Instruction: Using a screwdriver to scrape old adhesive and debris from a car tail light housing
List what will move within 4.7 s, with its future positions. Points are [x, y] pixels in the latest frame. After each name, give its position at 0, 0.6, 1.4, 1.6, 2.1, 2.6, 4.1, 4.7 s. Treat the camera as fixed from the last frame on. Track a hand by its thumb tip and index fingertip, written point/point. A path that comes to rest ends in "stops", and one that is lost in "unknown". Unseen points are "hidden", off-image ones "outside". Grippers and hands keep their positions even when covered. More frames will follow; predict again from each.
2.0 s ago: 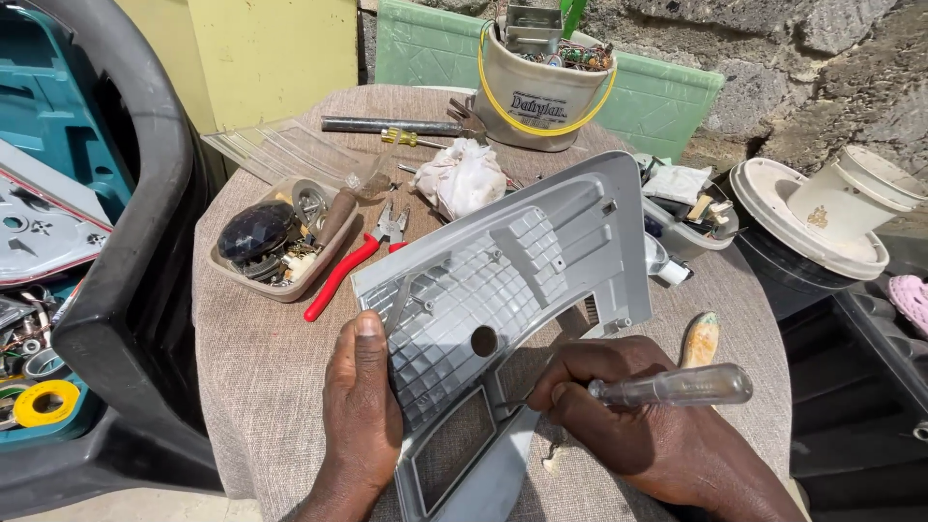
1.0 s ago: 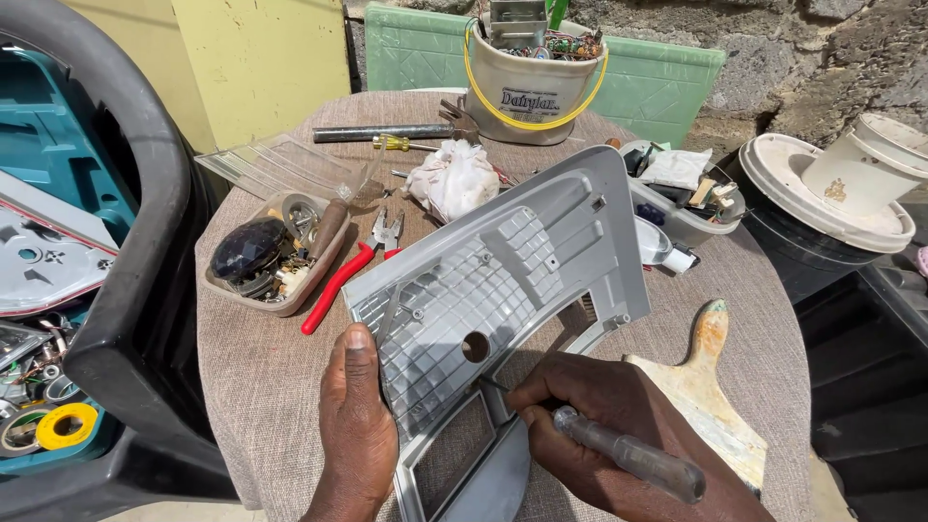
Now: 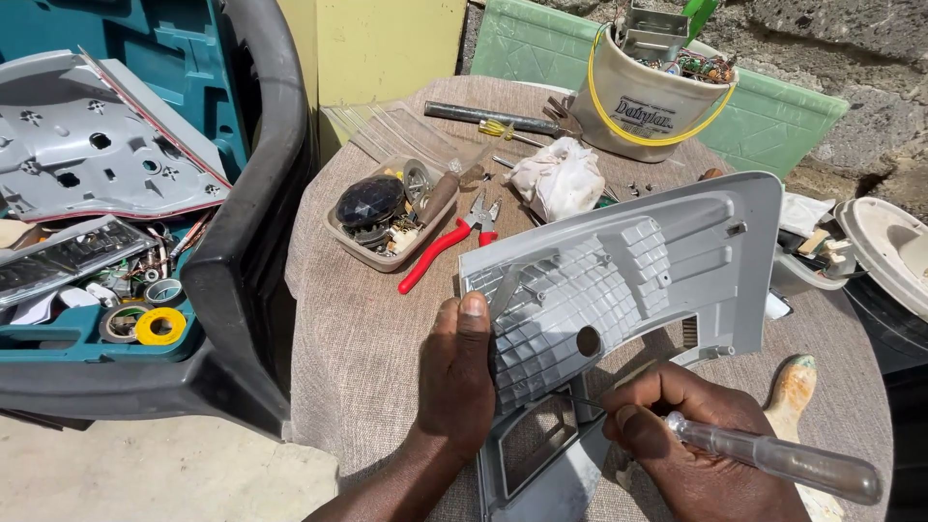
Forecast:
clear-handled screwdriver: [710, 438] [668, 489] [480, 509] [478, 499] [636, 485] outside outside outside
left hand: [468, 299]/[485, 340] [465, 300]/[494, 322] [431, 294]/[479, 274] [429, 295]/[472, 273] [457, 296]/[478, 281] [467, 294]/[468, 282] [479, 294]/[488, 281] [480, 293]/[491, 285]
right hand: [619, 404]/[607, 413] [583, 457]/[563, 460] [455, 505]/[463, 496] [458, 473]/[469, 489] [603, 425]/[612, 440] [656, 498]/[639, 465] [636, 464]/[619, 465] [616, 477]/[603, 475]

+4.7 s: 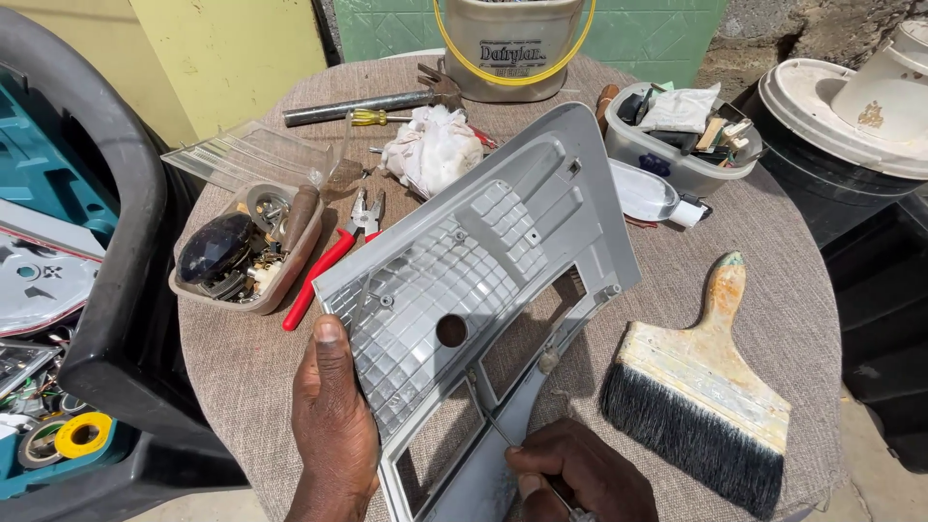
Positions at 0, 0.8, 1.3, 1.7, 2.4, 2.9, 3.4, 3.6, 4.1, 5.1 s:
clear-handled screwdriver: [571, 510] [535, 505] [532, 511] [532, 508] [553, 520] [575, 511] [608, 481] [614, 484] [590, 505] [564, 348]
right hand: [521, 462]/[506, 466] [502, 454]/[480, 439] [501, 460]/[482, 450] [501, 462]/[480, 451] [525, 473]/[503, 472] [524, 453]/[509, 458] [539, 436]/[511, 438] [545, 447]/[521, 432] [531, 451]/[504, 445] [499, 384]/[495, 411]

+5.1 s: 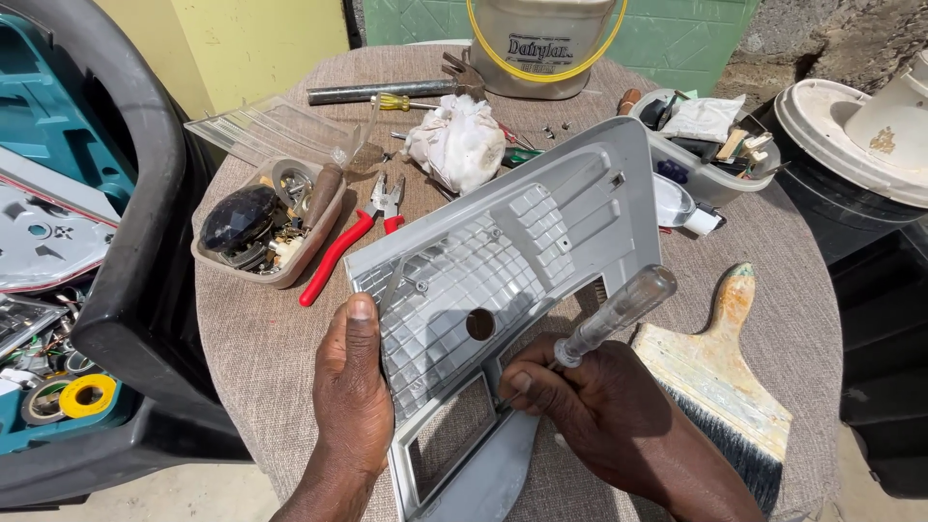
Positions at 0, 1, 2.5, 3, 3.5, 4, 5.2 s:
clear-handled screwdriver: [583, 339] [639, 432] [600, 520] [577, 513] [639, 513] [587, 486] [598, 485]
right hand: [517, 369]/[510, 396] [540, 408]/[518, 401] [540, 459]/[520, 435] [525, 453]/[507, 426] [572, 451]/[544, 439] [539, 434]/[514, 421] [540, 429]/[514, 422]

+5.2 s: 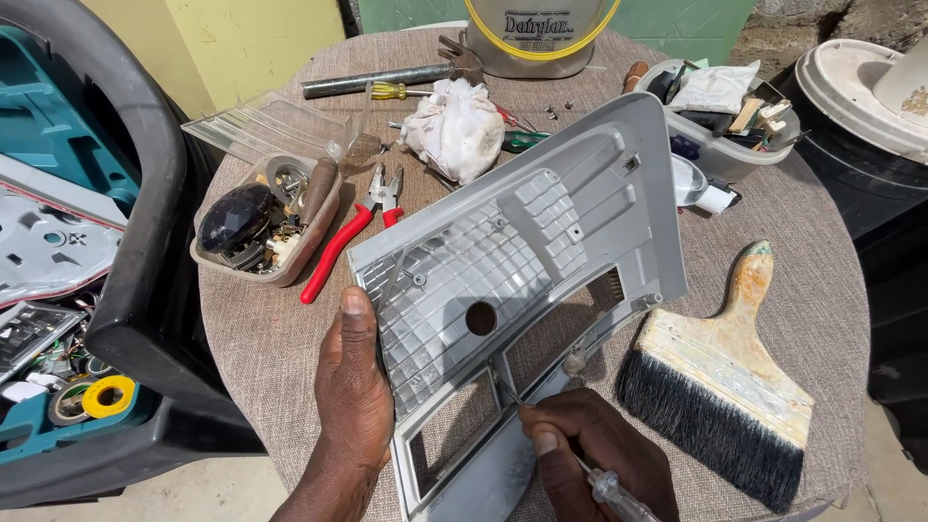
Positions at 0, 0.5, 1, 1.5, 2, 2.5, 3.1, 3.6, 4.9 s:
clear-handled screwdriver: [603, 486] [620, 490] [604, 498] [732, 451] [672, 441] [648, 434] [646, 407] [712, 390] [744, 447]
left hand: [352, 299]/[395, 272] [357, 299]/[397, 270] [359, 298]/[401, 276] [343, 303]/[393, 268] [353, 307]/[409, 306] [350, 312]/[398, 321] [343, 312]/[381, 341] [347, 307]/[389, 336] [358, 300]/[376, 289]
right hand: [541, 429]/[516, 422] [558, 427]/[532, 422] [544, 434]/[519, 437] [630, 424]/[590, 425] [587, 414]/[572, 418] [548, 413]/[542, 430] [566, 395]/[548, 415] [633, 382]/[609, 399] [674, 392]/[642, 381]

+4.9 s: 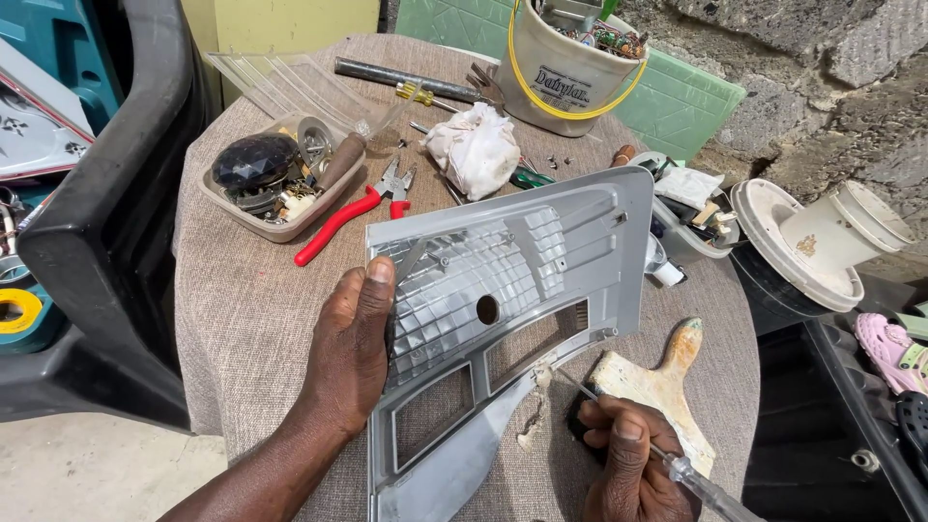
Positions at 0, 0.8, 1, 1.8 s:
clear-handled screwdriver: [677, 468] [609, 489] [608, 491] [626, 473]
left hand: [381, 267]/[376, 265] [386, 263]/[410, 272] [389, 259]/[409, 268] [392, 258]/[401, 262]
right hand: [631, 414]/[601, 402] [581, 424]/[556, 407] [583, 421]/[555, 407] [599, 404]/[570, 389]

